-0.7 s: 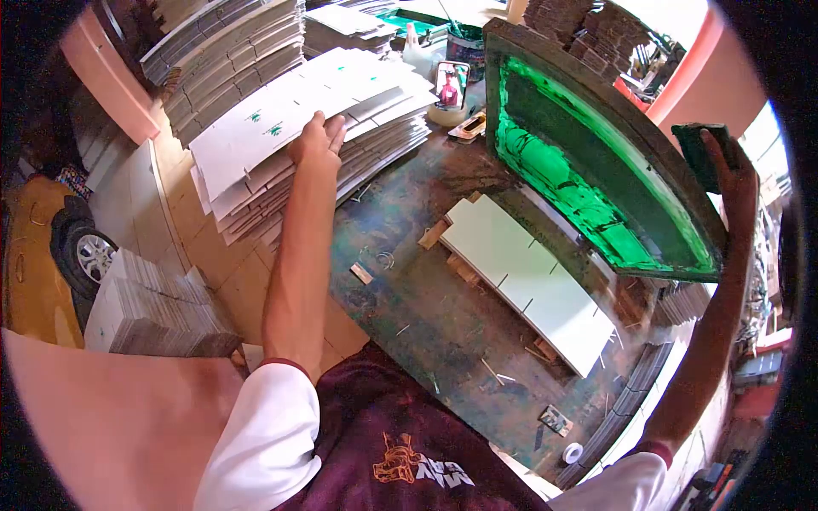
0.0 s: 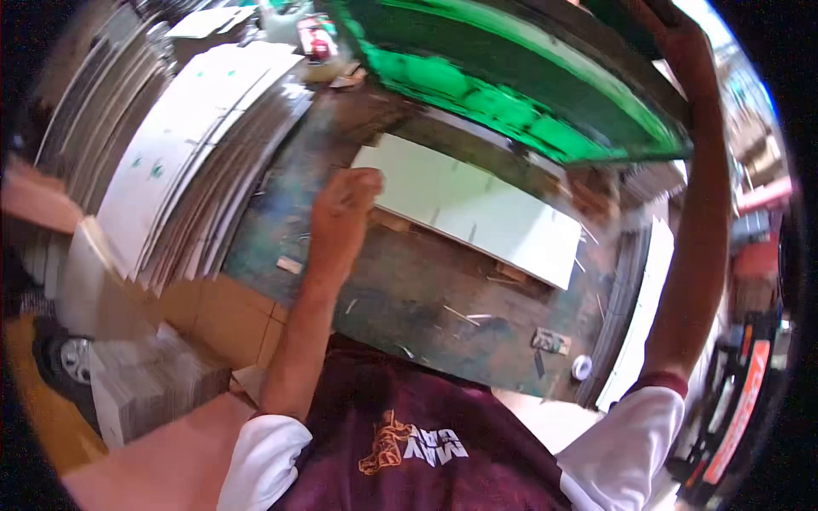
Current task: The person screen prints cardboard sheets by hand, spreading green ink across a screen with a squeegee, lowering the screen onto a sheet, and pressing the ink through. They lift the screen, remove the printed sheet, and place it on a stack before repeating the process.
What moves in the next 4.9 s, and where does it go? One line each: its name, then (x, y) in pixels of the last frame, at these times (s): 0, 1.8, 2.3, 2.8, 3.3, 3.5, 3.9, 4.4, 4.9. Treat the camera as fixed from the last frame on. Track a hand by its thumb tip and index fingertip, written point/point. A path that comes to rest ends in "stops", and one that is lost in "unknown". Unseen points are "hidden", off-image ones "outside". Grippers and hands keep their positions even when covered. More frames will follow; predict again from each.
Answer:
green-inked screen printing frame: (511, 77) hidden hidden hidden (436, 217) (431, 214) (427, 212) (399, 220) (392, 222)
dark green squeegee: (626, 23) hidden hidden hidden (549, 190) (532, 175) (511, 234) (403, 135) (389, 187)

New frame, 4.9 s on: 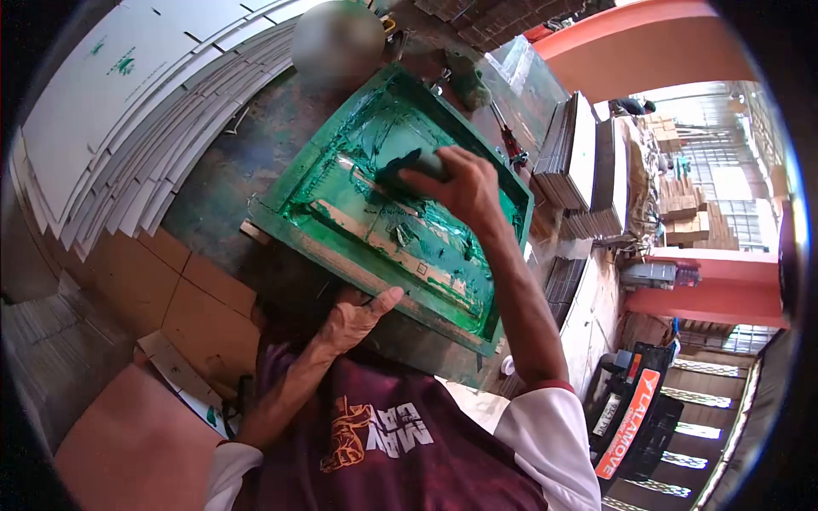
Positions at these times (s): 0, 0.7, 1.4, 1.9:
green-inked screen printing frame: (399, 211) (547, 127) (568, 129) (552, 115)
dark green squeegee: (412, 175) (681, 150) (699, 133) (664, 100)
white die-cut cardboard sheet: (432, 196) (432, 196) (445, 207) (306, 15)
left hand: (400, 297)/(392, 267) (554, 292)/(568, 246) (461, 220)/(505, 180) unknown
right hand: (410, 177)/(438, 171) (697, 148)/(696, 159) (692, 107)/(689, 108) (671, 106)/(677, 85)

